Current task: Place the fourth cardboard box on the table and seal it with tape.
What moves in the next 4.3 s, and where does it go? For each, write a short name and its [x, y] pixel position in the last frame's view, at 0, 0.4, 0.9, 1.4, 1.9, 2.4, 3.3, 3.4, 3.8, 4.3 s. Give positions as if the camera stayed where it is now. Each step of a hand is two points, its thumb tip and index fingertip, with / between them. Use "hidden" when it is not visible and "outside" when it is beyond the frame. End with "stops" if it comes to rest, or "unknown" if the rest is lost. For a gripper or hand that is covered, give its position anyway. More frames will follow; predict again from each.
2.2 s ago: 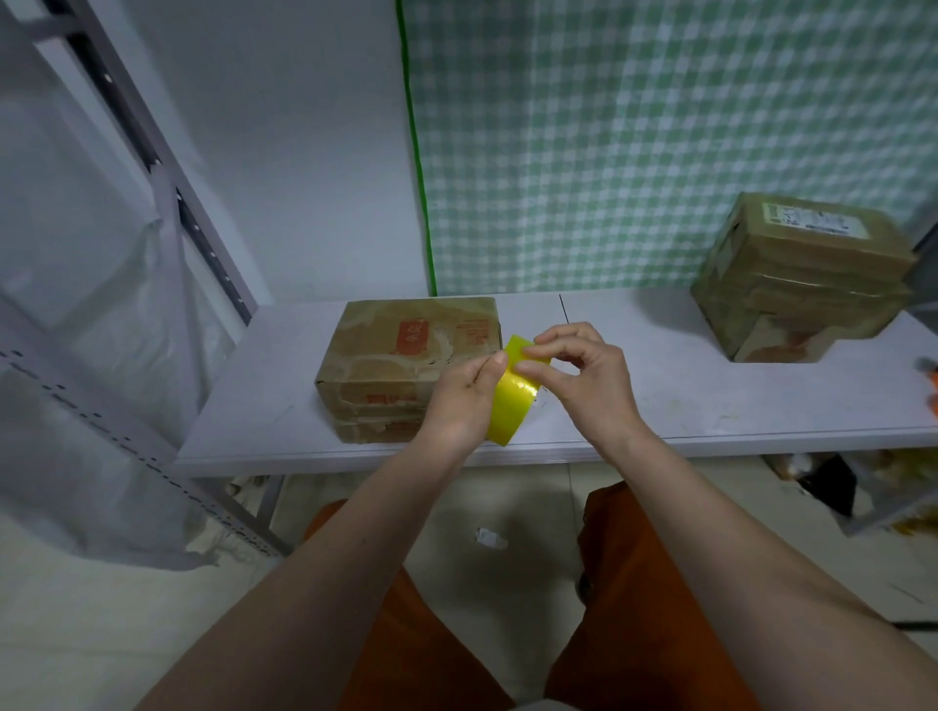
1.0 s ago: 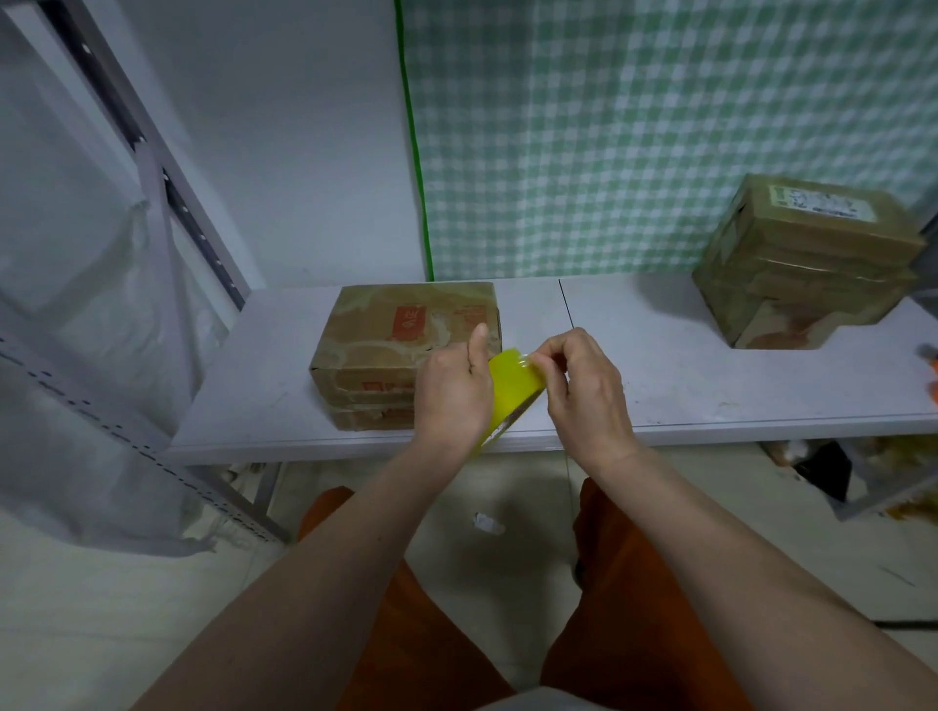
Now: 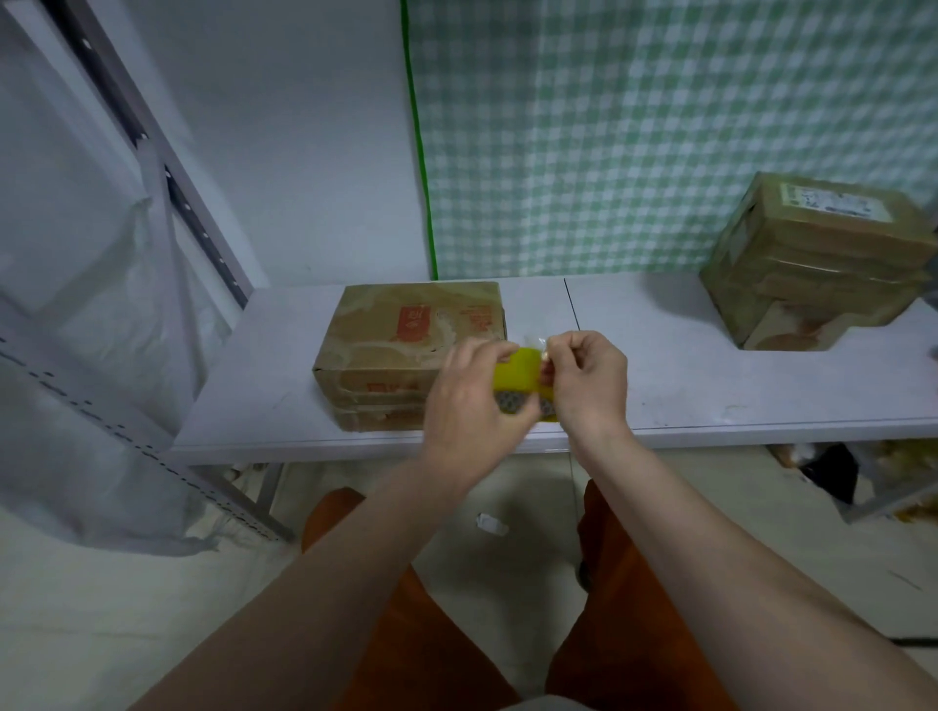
yellow tape roll: [522, 384] [532, 423] [517, 352] [534, 336] [503, 323] [492, 326] [549, 343] [549, 343] [553, 362] [537, 355]
left hand: [533, 396]/[514, 357] [514, 365]/[527, 360] [447, 331]/[449, 322] [385, 339]/[402, 353] [407, 346]/[399, 347] [351, 347]/[289, 347] [464, 401]/[428, 332] [465, 405]/[439, 333] [473, 406]/[438, 330] [387, 349]/[333, 332]
right hand: [553, 341]/[549, 350] [530, 346]/[526, 354] [511, 427]/[538, 353] [565, 358]/[559, 316] [541, 327]/[535, 286] [531, 328]/[520, 287] [575, 345]/[575, 323] [575, 347]/[573, 325] [563, 370]/[575, 355] [519, 361]/[526, 361]

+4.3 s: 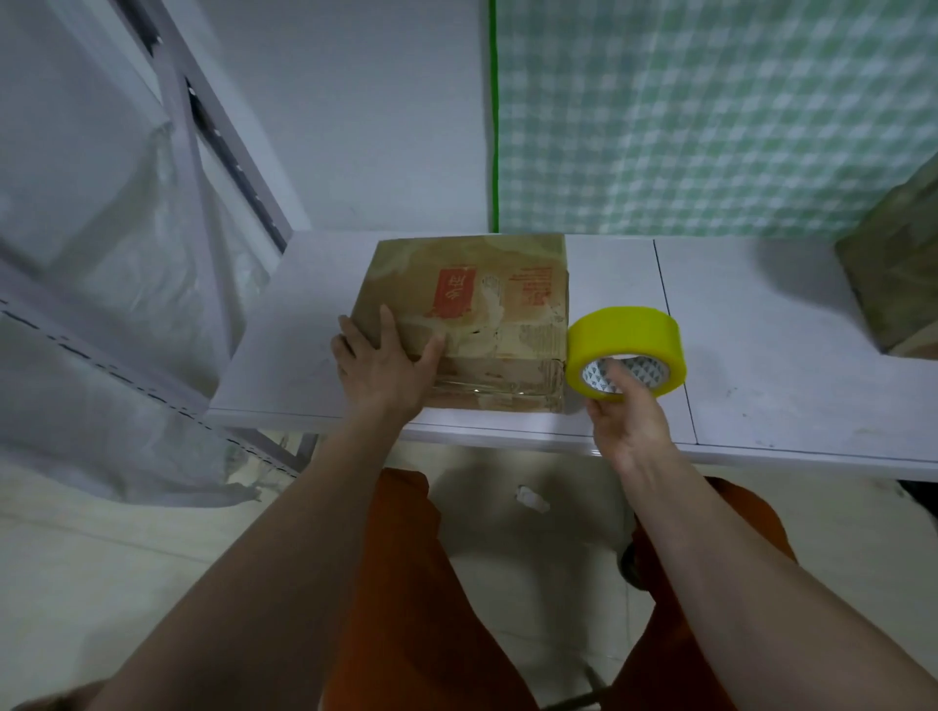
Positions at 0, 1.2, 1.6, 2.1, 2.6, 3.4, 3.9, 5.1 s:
yellow tape roll: [624, 353] [685, 331] [657, 346] [611, 294] [539, 211] [621, 212] [665, 202] [572, 205]
cardboard box with red print: [462, 321] [483, 327] [486, 324] [449, 297] [530, 315] [540, 311] [537, 306] [477, 288]
left hand: [438, 333]/[377, 305] [534, 394]/[507, 318] [478, 344]/[443, 301] [410, 330]/[380, 301] [530, 305]/[495, 248] [567, 310]/[500, 223] [600, 319]/[519, 211] [483, 307]/[410, 238]
right hand: [600, 360]/[607, 357] [677, 335]/[667, 330] [630, 359]/[638, 354] [577, 311]/[562, 317] [557, 208]/[570, 256] [653, 215]/[645, 235] [667, 226]/[660, 235] [562, 241]/[561, 240]

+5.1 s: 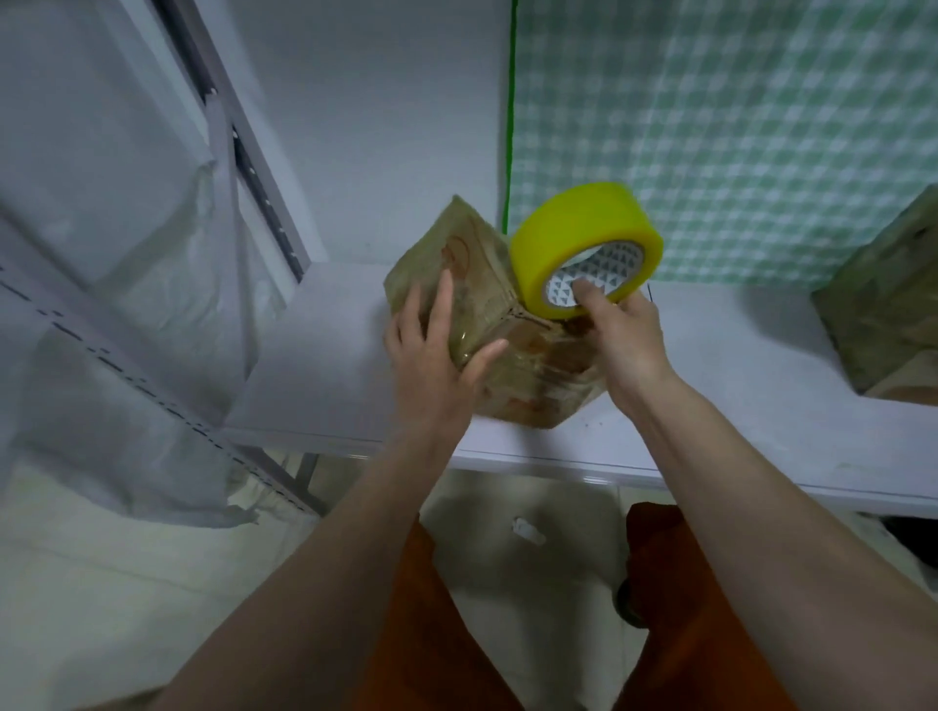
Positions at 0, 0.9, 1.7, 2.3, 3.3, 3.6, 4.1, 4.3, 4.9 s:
yellow tape roll: [585, 251] [556, 338] [597, 326] [636, 306] [644, 330] [646, 333] [652, 355] [651, 360] [644, 369]
cardboard box with red print: [494, 320] [500, 367] [513, 357] [522, 346] [495, 350] stops
left hand: [505, 335]/[441, 272] [490, 432]/[448, 369] [525, 409]/[456, 339] [559, 396]/[501, 326] [537, 398]/[504, 315] [585, 395]/[556, 303] [592, 373]/[574, 314] [591, 373]/[574, 315] [596, 370]/[594, 325]
right hand: [575, 280]/[574, 280] [587, 337]/[579, 327] [616, 333]/[616, 327] [674, 301]/[676, 290] [666, 338]/[660, 330] [639, 346]/[650, 335] [639, 368]/[648, 366] [638, 371]/[643, 364] [617, 380]/[613, 383]

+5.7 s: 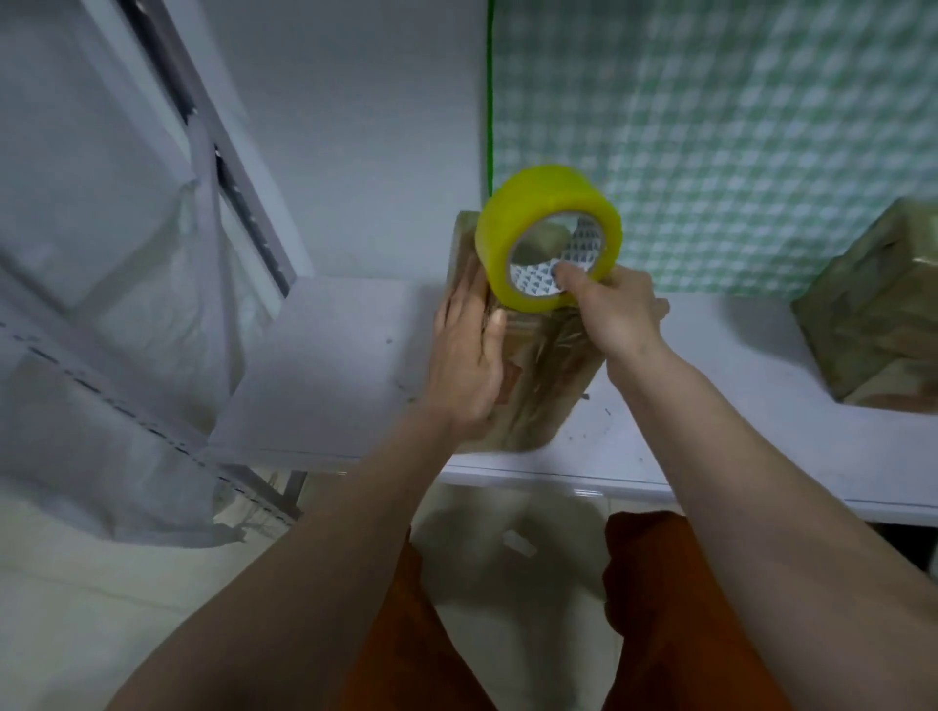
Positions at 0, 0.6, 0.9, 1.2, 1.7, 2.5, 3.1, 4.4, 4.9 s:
yellow tape roll: [548, 239] [526, 280] [520, 286] [520, 275] [558, 272] [626, 295] [626, 335] [497, 301] [394, 379]
cardboard box with red print: [525, 337] [490, 365] [488, 365] [486, 364] [493, 358] [491, 349] [487, 347] [417, 357] [424, 377]
left hand: [496, 307]/[482, 265] [465, 359]/[426, 315] [497, 361]/[460, 288] [486, 364]/[449, 298] [520, 353]/[482, 282] [568, 351]/[530, 275] [566, 349]/[556, 283] [429, 365]/[419, 322] [394, 447]/[366, 397]
right hand: [564, 260]/[565, 280] [556, 277]/[568, 298] [525, 288]/[536, 307] [571, 270]/[577, 273] [579, 276]/[571, 283] [623, 316]/[647, 295] [629, 351]/[640, 330] [509, 313]/[504, 327] [408, 372]/[414, 359]

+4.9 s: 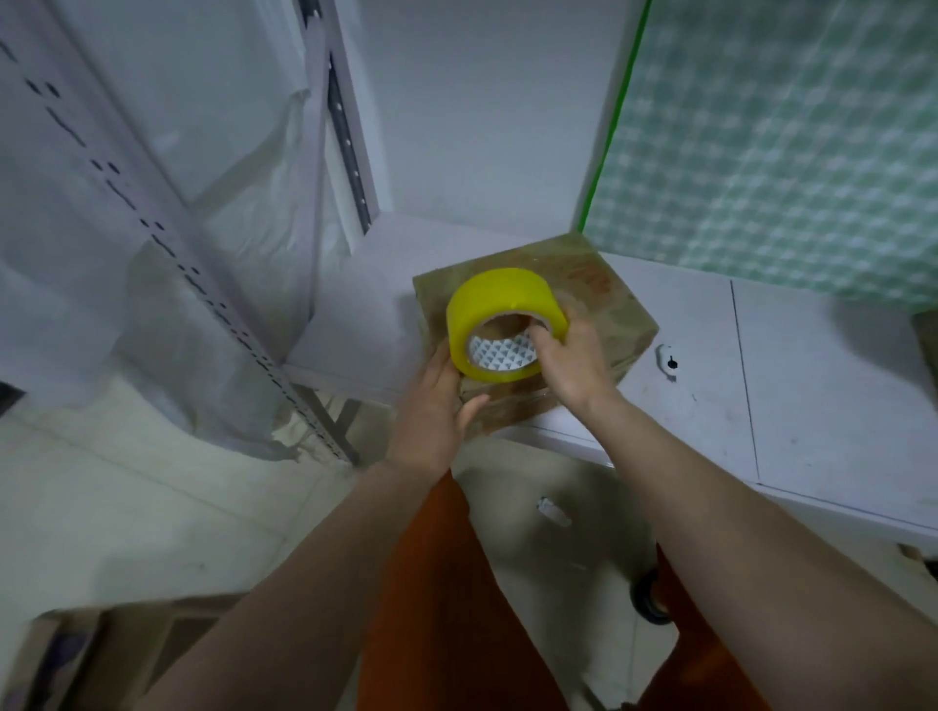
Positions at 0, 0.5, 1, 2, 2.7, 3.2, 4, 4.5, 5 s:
yellow tape roll: [506, 324] [599, 298] [587, 302] [629, 291] [670, 298] [680, 299] [673, 301] [719, 313] [706, 383]
cardboard box with red print: [533, 327] [529, 323] [526, 317] [532, 311] [551, 314] [555, 317] [554, 318] [554, 316] [550, 299]
left hand: [488, 393]/[465, 339] [493, 375]/[463, 319] [548, 358]/[495, 289] [577, 349]/[526, 280] [563, 354]/[542, 278] [581, 343]/[577, 282] [591, 393]/[576, 305] [591, 394]/[594, 308] [589, 371]/[587, 295]
right hand: [526, 317]/[527, 307] [633, 295]/[636, 285] [598, 303]/[606, 296] [631, 285]/[646, 298] [708, 301]/[699, 285] [691, 307]/[692, 304] [685, 308]/[693, 307] [750, 324]/[749, 288] [733, 402]/[741, 369]

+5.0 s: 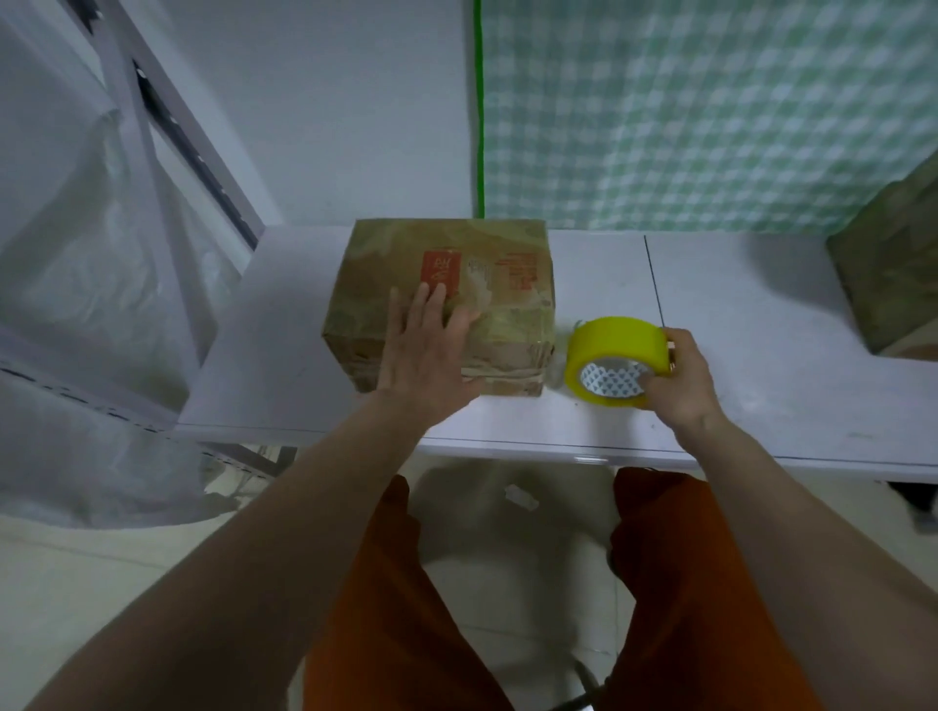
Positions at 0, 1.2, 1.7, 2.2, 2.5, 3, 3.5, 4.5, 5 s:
yellow tape roll: [619, 362] [480, 411] [479, 406] [482, 392] [476, 390] [472, 393] [486, 399] [472, 399] [451, 427]
cardboard box with red print: [441, 305] [452, 264] [453, 255] stops
small white cutter: [585, 343] [585, 343] [585, 343] [585, 336] [582, 334] [475, 301] [465, 314] [531, 362] hidden
left hand: [490, 378]/[473, 296] [415, 346]/[440, 301] [486, 361]/[458, 373] [480, 360]/[450, 344] [473, 358]/[433, 342] [476, 365]/[442, 364] [457, 365]/[453, 363] [448, 360]/[447, 362] [432, 383]/[433, 386]
right hand: [647, 379]/[651, 341] [496, 410]/[504, 430] [496, 421]/[492, 415] [594, 344]/[584, 317] [586, 354]/[580, 322] [467, 310]/[479, 293] [469, 325]/[468, 309] [541, 340]/[546, 333] [450, 333]/[435, 268]

